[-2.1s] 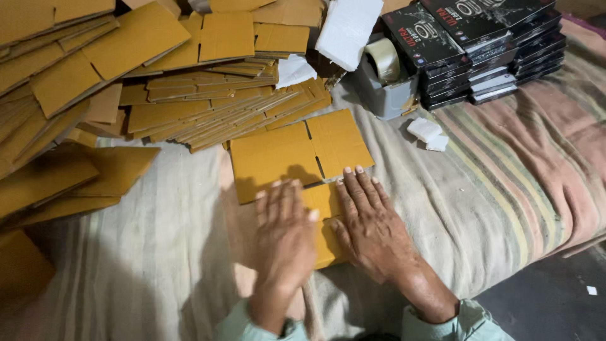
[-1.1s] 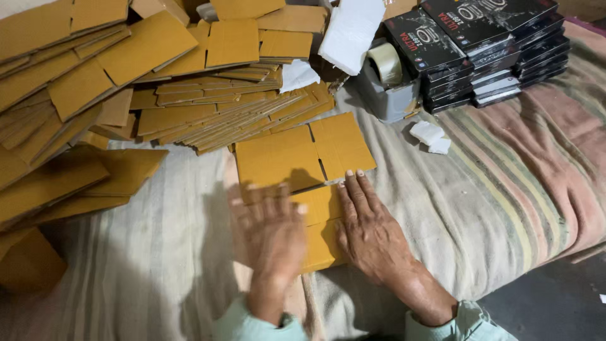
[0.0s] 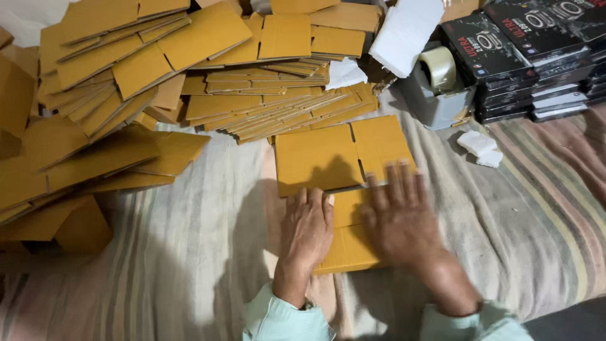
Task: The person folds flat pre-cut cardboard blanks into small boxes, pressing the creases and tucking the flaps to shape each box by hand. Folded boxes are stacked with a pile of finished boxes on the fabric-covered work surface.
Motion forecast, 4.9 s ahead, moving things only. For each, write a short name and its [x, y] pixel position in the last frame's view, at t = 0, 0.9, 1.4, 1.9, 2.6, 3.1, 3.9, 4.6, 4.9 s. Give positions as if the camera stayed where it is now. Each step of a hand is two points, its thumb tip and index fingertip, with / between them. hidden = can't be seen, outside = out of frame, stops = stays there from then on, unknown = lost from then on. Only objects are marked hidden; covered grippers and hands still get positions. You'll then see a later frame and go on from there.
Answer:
small yellow cardboard box: [348, 227] [353, 233] [352, 232] [351, 231] [353, 232] [336, 220] [337, 260] [350, 221] [347, 226]
left hand: [329, 199]/[321, 201] [323, 200]/[313, 202] [327, 205]/[317, 190] [337, 211]/[321, 179] [307, 231]/[303, 216] [309, 244]/[277, 194] [306, 283]/[270, 248] [331, 231]/[298, 201] [327, 235]/[311, 214]
right hand: [364, 208]/[372, 170] [331, 220]/[339, 187] [333, 224]/[337, 189] [347, 221]/[353, 182] [401, 219]/[400, 207] [392, 237]/[377, 197] [396, 264]/[386, 234] [391, 207]/[399, 184] [396, 203]/[388, 200]

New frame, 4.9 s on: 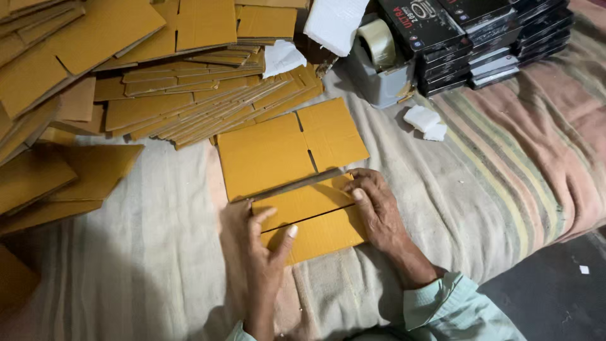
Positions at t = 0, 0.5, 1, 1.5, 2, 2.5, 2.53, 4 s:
left hand: [291, 229]/[271, 211] [261, 246]/[253, 213] [251, 245]/[247, 208] [247, 232]/[256, 201] [323, 203]/[294, 181] [300, 214]/[269, 192] stops
right hand: [352, 188]/[346, 185] [308, 213]/[329, 171] [287, 229]/[290, 186] [269, 242]/[273, 201] [331, 200]/[342, 164] [316, 208]/[340, 169] [319, 206]/[340, 169] [317, 200]/[333, 168]

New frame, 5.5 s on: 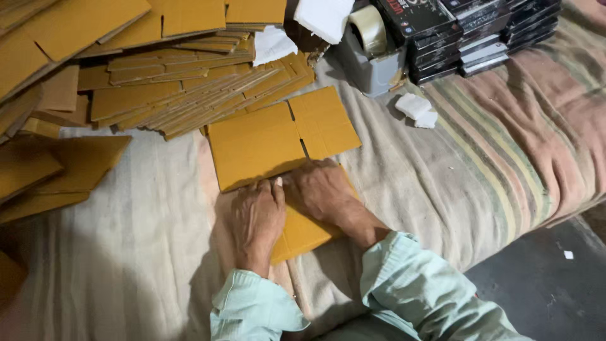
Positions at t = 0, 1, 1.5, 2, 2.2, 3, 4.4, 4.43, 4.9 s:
left hand: [277, 183]/[268, 189] [275, 185]/[267, 189] [281, 189]/[275, 181] [289, 190]/[282, 184] [288, 192]/[285, 192] [280, 183]/[271, 192] [278, 184]/[266, 186] [280, 185]/[269, 186] [283, 185]/[276, 195]
right hand: [288, 187]/[298, 185] [284, 196]/[288, 186] [292, 194]/[296, 186] [295, 185]/[303, 181] [293, 190]/[302, 183] [306, 176]/[316, 174] [291, 187]/[305, 176] [290, 188]/[304, 178] [285, 186]/[301, 178]

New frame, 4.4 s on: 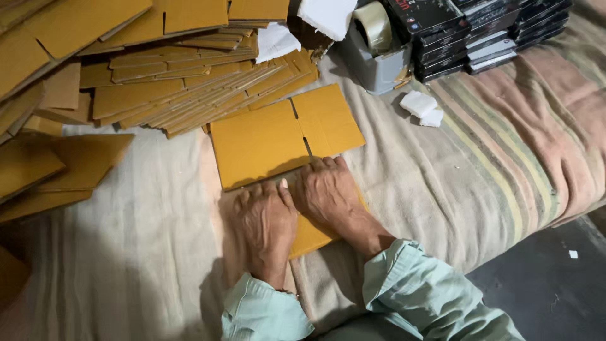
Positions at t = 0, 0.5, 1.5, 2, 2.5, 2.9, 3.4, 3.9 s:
left hand: [283, 183]/[272, 185] [286, 184]/[279, 193] [288, 187]/[283, 192] [286, 194]/[282, 189] [287, 190]/[282, 191] [286, 188]/[275, 194] [263, 200]/[244, 184] [292, 198]/[275, 178]
right hand: [293, 186]/[307, 176] [288, 185]/[304, 176] [291, 189]/[304, 182] [290, 193]/[296, 183] [291, 191]/[303, 183] [301, 187]/[309, 174] [331, 175]/[339, 145] [296, 196]/[304, 163]

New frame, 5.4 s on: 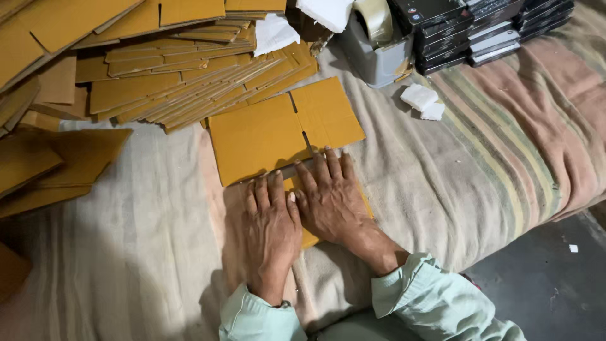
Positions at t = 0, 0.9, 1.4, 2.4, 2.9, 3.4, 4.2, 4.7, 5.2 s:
left hand: [292, 196]/[275, 174] [296, 195]/[277, 172] [296, 194]/[277, 173] [318, 247]/[285, 195] [314, 247]/[286, 195] [315, 248]/[286, 196] [305, 250]/[288, 197] [299, 251]/[269, 205] [306, 250]/[278, 204]
right hand: [296, 194]/[303, 160] [353, 181]/[356, 149] [307, 198]/[312, 164] [317, 212]/[316, 175] [304, 238]/[312, 178] [319, 245]/[311, 179] [307, 246]/[300, 191] [338, 218]/[327, 179] [321, 229]/[308, 187]

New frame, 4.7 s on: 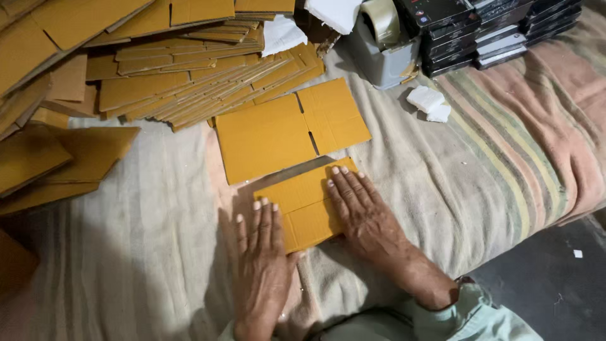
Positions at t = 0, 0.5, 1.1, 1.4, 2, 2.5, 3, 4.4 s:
left hand: [302, 251]/[273, 205] [310, 250]/[282, 203] [305, 252]/[288, 199] [304, 254]/[275, 204] [308, 250]/[289, 197] [306, 254]/[297, 200] stops
right hand: [342, 219]/[332, 179] [325, 229]/[313, 188] [308, 248]/[305, 194] [328, 228]/[317, 186] [319, 234]/[310, 193] [317, 233]/[305, 193] [312, 239]/[304, 193] [313, 238]/[304, 194]

